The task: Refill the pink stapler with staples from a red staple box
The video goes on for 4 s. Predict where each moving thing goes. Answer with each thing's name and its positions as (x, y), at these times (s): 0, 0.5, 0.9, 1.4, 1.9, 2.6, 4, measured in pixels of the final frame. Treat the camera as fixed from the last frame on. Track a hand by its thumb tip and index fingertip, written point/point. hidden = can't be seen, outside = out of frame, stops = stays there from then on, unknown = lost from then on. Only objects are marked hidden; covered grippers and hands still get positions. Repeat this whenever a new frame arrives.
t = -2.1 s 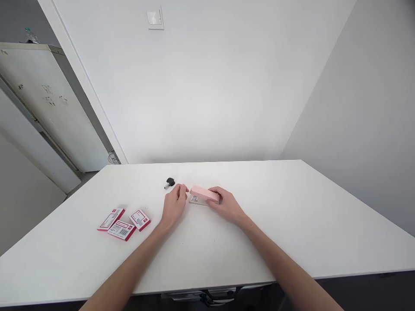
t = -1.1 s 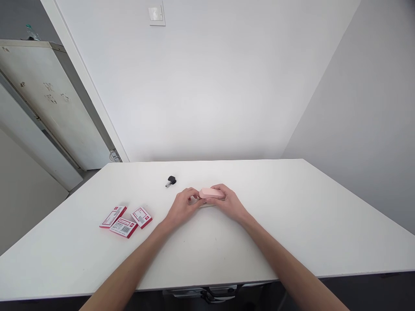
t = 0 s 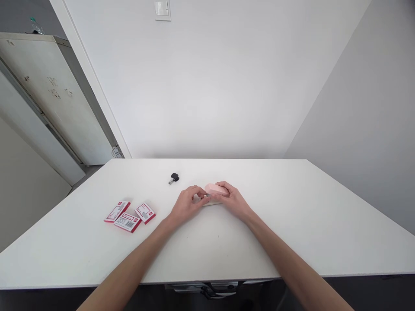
pink stapler: (213, 193) (214, 194) (217, 195) (221, 194) (220, 196) stops
red and white staple box: (145, 213) (145, 213) (145, 213) (145, 213) (145, 213) (144, 215) (199, 209)
left hand: (211, 197)/(207, 199) (211, 199)/(210, 198) (216, 207)/(212, 197) (208, 197)/(207, 193) (207, 197)/(206, 191) (151, 218)/(146, 203) (197, 214)/(190, 203)
right hand: (213, 195)/(213, 190) (215, 190)/(215, 187) (228, 176)/(220, 181) (243, 176)/(242, 177) (243, 182)/(242, 178) (235, 187)/(236, 188) (204, 209)/(198, 212)

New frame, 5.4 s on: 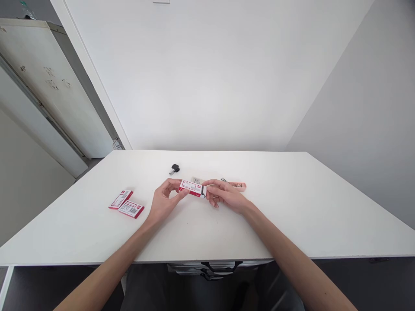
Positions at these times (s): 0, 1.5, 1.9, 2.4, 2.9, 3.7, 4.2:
right hand: (208, 187)/(202, 187) (202, 201)/(198, 199) (203, 203)/(202, 203) (201, 204)/(200, 203) (200, 205)/(196, 199) (199, 207)/(202, 207) (199, 209)/(195, 203)

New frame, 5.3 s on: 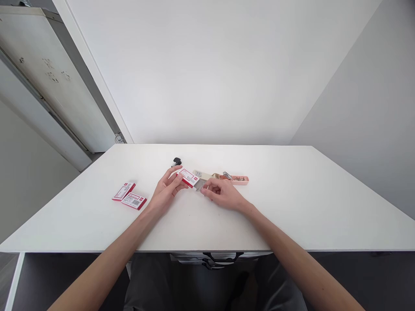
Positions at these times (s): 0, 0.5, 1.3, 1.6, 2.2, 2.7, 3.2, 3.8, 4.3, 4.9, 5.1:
red and white staple box: (188, 178) (194, 180) (196, 183) (196, 183) (196, 182) (196, 183) (197, 181) (200, 183) stops
left hand: (182, 175)/(183, 167) (188, 180)/(190, 170) (190, 183)/(194, 173) (191, 182)/(193, 173) (190, 182)/(192, 173) (190, 182)/(192, 173) (191, 182)/(192, 173) (201, 193)/(195, 184) (202, 194)/(195, 185) (201, 192)/(198, 181) (201, 194)/(200, 183)
right hand: (201, 191)/(205, 193) (206, 184)/(209, 195) (205, 187)/(210, 197) (205, 187)/(209, 197) (207, 181)/(208, 196) (203, 187)/(207, 195) (205, 183)/(208, 194) (211, 174)/(209, 186) (211, 174)/(202, 178) (209, 174)/(208, 185) (210, 174)/(214, 189)

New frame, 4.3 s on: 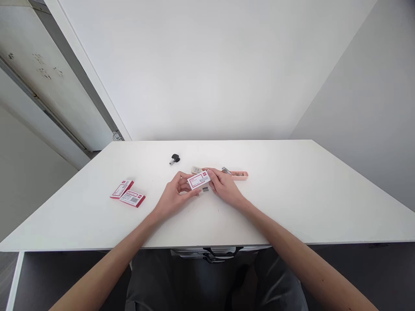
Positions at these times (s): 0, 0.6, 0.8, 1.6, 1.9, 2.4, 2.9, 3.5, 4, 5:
left hand: (200, 191)/(193, 182) (199, 189)/(196, 177) (199, 190)/(198, 179) (197, 186)/(199, 172) (200, 190)/(200, 175) (199, 190)/(200, 175) (200, 191)/(200, 176) (200, 189)/(196, 176) stops
right hand: (209, 170)/(200, 174) (207, 170)/(206, 181) (208, 170)/(212, 185) (207, 173)/(199, 167) (204, 176)/(195, 177) (205, 176)/(195, 173) (205, 175)/(196, 172) (202, 181)/(197, 173) (204, 180)/(202, 177) (206, 176)/(197, 172)

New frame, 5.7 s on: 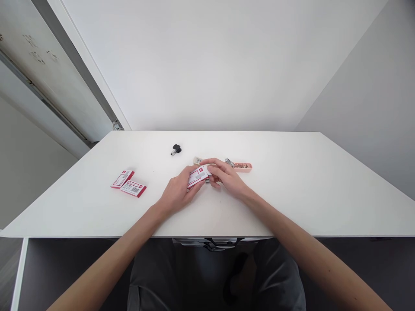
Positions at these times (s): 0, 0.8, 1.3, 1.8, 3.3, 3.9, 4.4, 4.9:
red and white staple box: (198, 175) (200, 177) (200, 177) (197, 177) (159, 167) stops
strip of metal staples: (207, 181) (207, 181) (207, 181) (207, 181) (207, 181) (207, 181) (204, 178) (203, 165)
left hand: (201, 182)/(199, 169) (204, 184)/(204, 171) (203, 184)/(204, 170) (201, 184)/(201, 168) (167, 167)/(159, 154) (186, 173)/(190, 162) (186, 156)/(192, 148) (198, 164)/(203, 160)
right hand: (208, 166)/(200, 165) (209, 169)/(205, 167) (211, 166)/(207, 167) (206, 169)/(203, 169) (206, 173)/(205, 175) (214, 184)/(209, 179) (208, 181)/(208, 179) (207, 166)/(205, 169)

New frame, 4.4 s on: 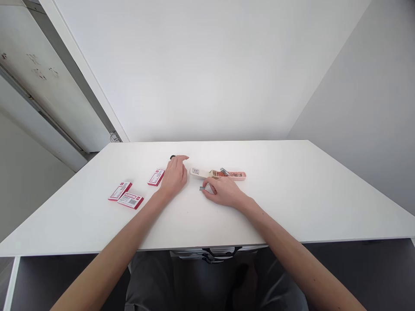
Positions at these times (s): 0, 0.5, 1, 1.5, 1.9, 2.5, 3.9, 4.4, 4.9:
strip of metal staples: (202, 188) (200, 176) (202, 172) (205, 175) (206, 173) (211, 168) hidden hidden hidden
left hand: (184, 167)/(189, 159) (195, 175)/(200, 171) (201, 171)/(200, 174) (203, 172)/(201, 182) (190, 163)/(195, 170) (196, 172)/(196, 171) (185, 170)/(188, 169) (188, 170)/(190, 170) (205, 180)/(201, 171)
right hand: (205, 191)/(205, 189) (204, 177)/(202, 180) (208, 172)/(203, 171) (205, 178)/(204, 175) (208, 175)/(206, 174) (213, 170)/(210, 168) (220, 167)/(212, 165) (228, 160)/(228, 161) (217, 164)/(217, 155)

